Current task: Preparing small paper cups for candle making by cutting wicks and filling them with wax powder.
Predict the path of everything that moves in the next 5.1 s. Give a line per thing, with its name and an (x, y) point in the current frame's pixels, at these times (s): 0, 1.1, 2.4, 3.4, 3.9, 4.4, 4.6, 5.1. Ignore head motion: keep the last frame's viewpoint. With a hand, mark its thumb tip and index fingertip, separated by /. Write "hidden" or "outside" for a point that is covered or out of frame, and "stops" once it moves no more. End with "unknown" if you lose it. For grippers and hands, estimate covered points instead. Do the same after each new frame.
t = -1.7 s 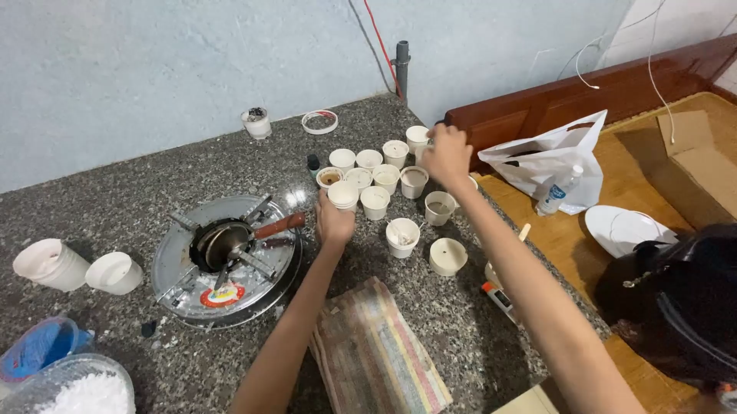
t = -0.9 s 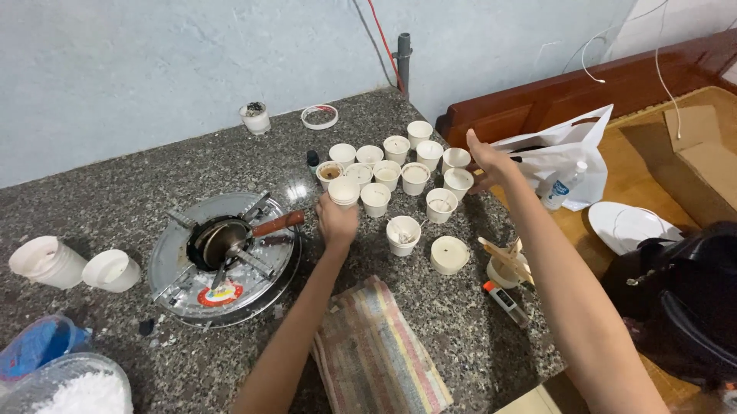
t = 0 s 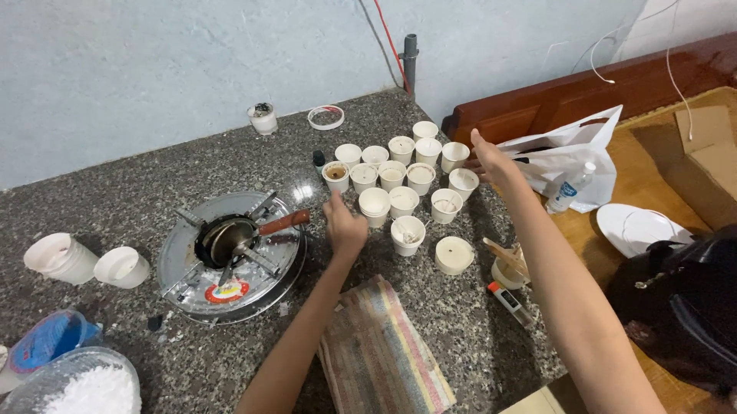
paper cup candle with brown wax: (336, 176) (336, 198) (366, 242) (433, 300) (434, 303) (432, 302) (435, 301) (435, 309)
lighter with orange button: (509, 302) (509, 302) (509, 302) (487, 307) (384, 316) (391, 306) (391, 308) (387, 325)
left hand: (359, 220)/(340, 193) (348, 209)/(323, 201) (376, 264)/(355, 239) (422, 319)/(411, 299) (397, 333)/(402, 321) (394, 311)/(408, 311) (385, 300)/(410, 324) (394, 306)/(401, 347)
right hand: (474, 128)/(474, 151) (479, 125)/(486, 133) (455, 198)/(452, 192) (507, 334)/(492, 339) (448, 342)/(455, 328) (416, 318)/(443, 291) (417, 318)/(445, 292) (421, 327)/(442, 295)

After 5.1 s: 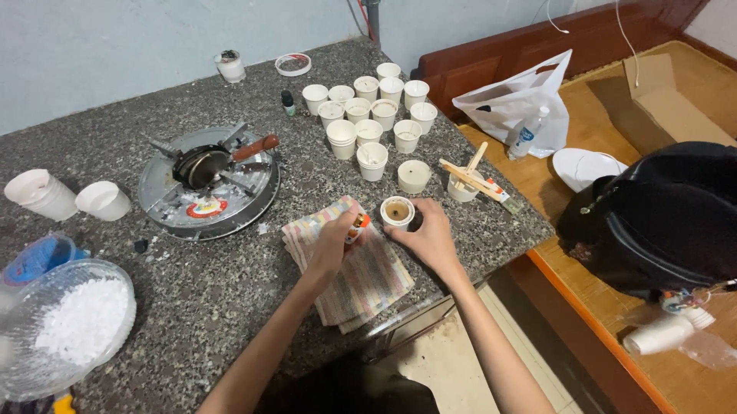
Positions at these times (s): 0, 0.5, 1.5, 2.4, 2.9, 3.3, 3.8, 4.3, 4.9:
paper cup candle with brown wax: (397, 214) (393, 214) (340, 222) (293, 233) (326, 226) (346, 216) stops
lighter with orange button: (356, 229) (348, 231) (329, 249) stops
black-handled scissors: hidden outside outside outside (220, 331) (288, 256) (299, 247) (302, 244) (293, 247)
left hand: (358, 203)/(367, 243) (352, 213)/(352, 246) outside outside (221, 365)/(192, 374) (265, 290)/(230, 296) (273, 277)/(241, 284) (283, 273)/(252, 269) (273, 270)/(238, 277)
right hand: (386, 232)/(405, 206) (381, 234)/(400, 206) (329, 242)/(343, 216) (285, 257)/(291, 222) (317, 250)/(325, 211) (333, 241)/(344, 207) (339, 239)/(354, 205) stops

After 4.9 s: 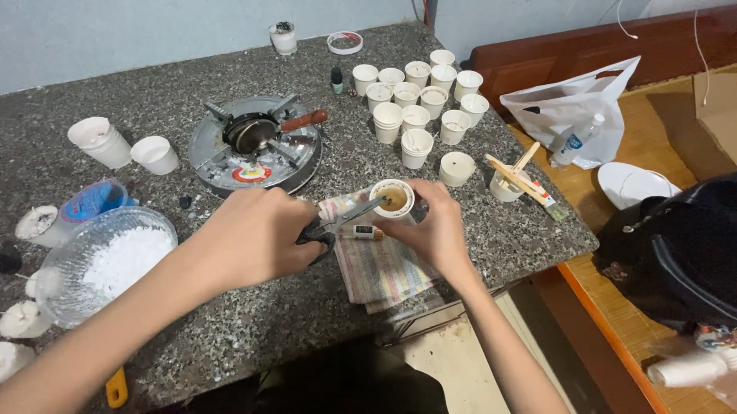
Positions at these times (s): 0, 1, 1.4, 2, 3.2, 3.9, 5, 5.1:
paper cup candle with brown wax: (391, 200) (390, 202) (389, 202) (408, 207) (430, 201) stops
black-handled scissors: (336, 223) (340, 225) (339, 222) (309, 251) (302, 231) (279, 269) (283, 266) (280, 277)
left hand: (312, 243)/(279, 245) (316, 246)/(284, 250) (311, 248)/(284, 255) (291, 276)/(275, 293) (293, 230)/(302, 244) (285, 255)/(299, 273) (279, 298)/(261, 294) (287, 276)/(290, 295)
right hand: (375, 222)/(395, 190) (374, 224)/(394, 192) (372, 224)/(391, 193) (386, 227)/(408, 196) (371, 215)/(374, 205) (360, 213)/(357, 210) stops

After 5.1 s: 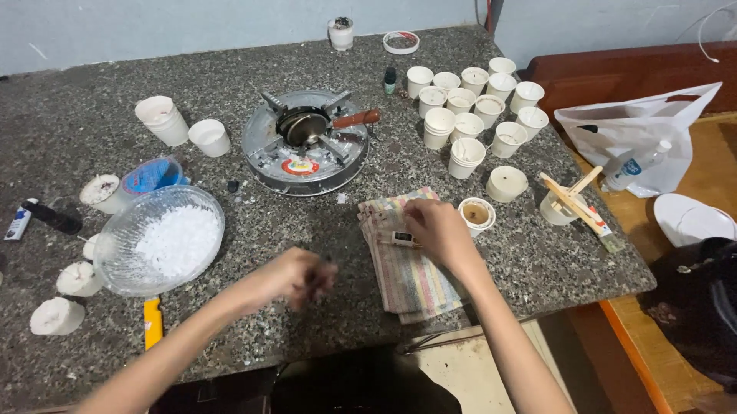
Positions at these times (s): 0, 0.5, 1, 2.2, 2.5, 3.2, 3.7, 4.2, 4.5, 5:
lighter with orange button: (401, 238) (401, 238) (401, 238) (401, 238) (401, 238) (401, 228) (408, 222) (407, 222) (408, 220) (407, 216)
black-handled scissors: (320, 274) (349, 241) (335, 257) (342, 209) (346, 214) (339, 229) (343, 237) (325, 249) (340, 222) (341, 230)
left hand: (328, 274)/(327, 292) (330, 237)/(347, 259) (320, 254)/(336, 289) (341, 224)/(343, 228) (341, 222)/(345, 224) (332, 231)/(336, 234) (338, 246)/(342, 251) (318, 253)/(324, 265) (337, 229)/(338, 237) (335, 239)/(338, 247)
right hand: (406, 223)/(403, 215) (406, 220)/(402, 214) (408, 223)/(404, 215) (428, 201)/(406, 208) (404, 209)/(394, 205) (392, 235)/(399, 221) (404, 233)/(410, 225) (402, 235)/(413, 227) (401, 234)/(415, 226) (401, 229)/(415, 221)

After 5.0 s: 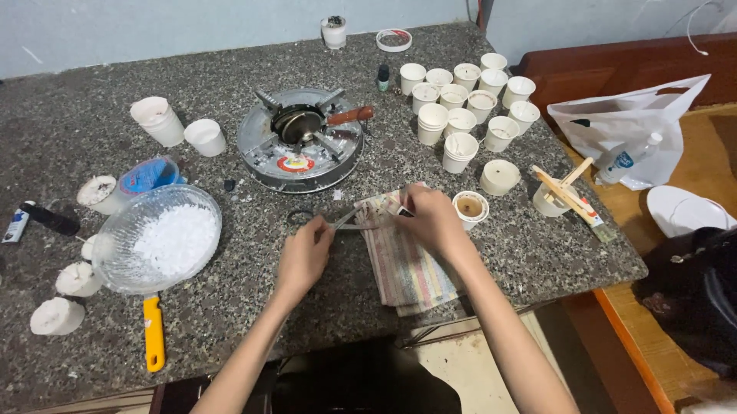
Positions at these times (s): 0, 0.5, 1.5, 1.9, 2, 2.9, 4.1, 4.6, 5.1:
lighter with orange button: (400, 210) (400, 209) (395, 218) (404, 241) (418, 241) (451, 174) (460, 180) (458, 178) (421, 167)
black-handled scissors: (335, 225) (330, 215) (228, 294) (236, 291) stops
left hand: (329, 234)/(332, 242) (324, 227)/(323, 239) (230, 306)/(212, 316) (388, 247)/(403, 230) (405, 234)/(421, 226) (447, 169)/(460, 190) (457, 174)/(470, 173) (477, 181)/(442, 192) (422, 154)/(425, 189)
right hand: (395, 223)/(408, 215) (395, 221)/(409, 214) (391, 212)/(393, 227) (384, 223)/(389, 239) (407, 219)/(405, 234) (456, 229)/(483, 194) (455, 217)/(482, 194) (457, 215)/(483, 193) (455, 223)/(481, 200)

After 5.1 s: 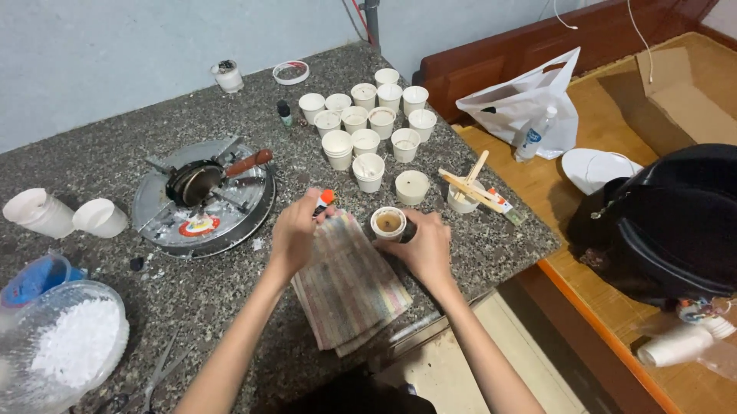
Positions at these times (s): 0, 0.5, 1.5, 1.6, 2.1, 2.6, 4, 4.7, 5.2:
lighter with orange button: (321, 204) (311, 215) (349, 205) (351, 205) (360, 202) (369, 201) (361, 203) (368, 202) (367, 202)
left hand: (318, 191)/(335, 221) (305, 192)/(332, 226) (370, 196)/(341, 223) (373, 197)/(342, 223) (383, 198)/(347, 217) (387, 199)/(353, 215) (380, 205)/(348, 221) (381, 202)/(354, 210) (381, 203)/(352, 206)
right hand: (373, 247)/(394, 217) (379, 259)/(402, 214) (374, 237)/(406, 222) (375, 233)/(408, 221) (373, 223)/(414, 218) (369, 217)/(406, 217) stops

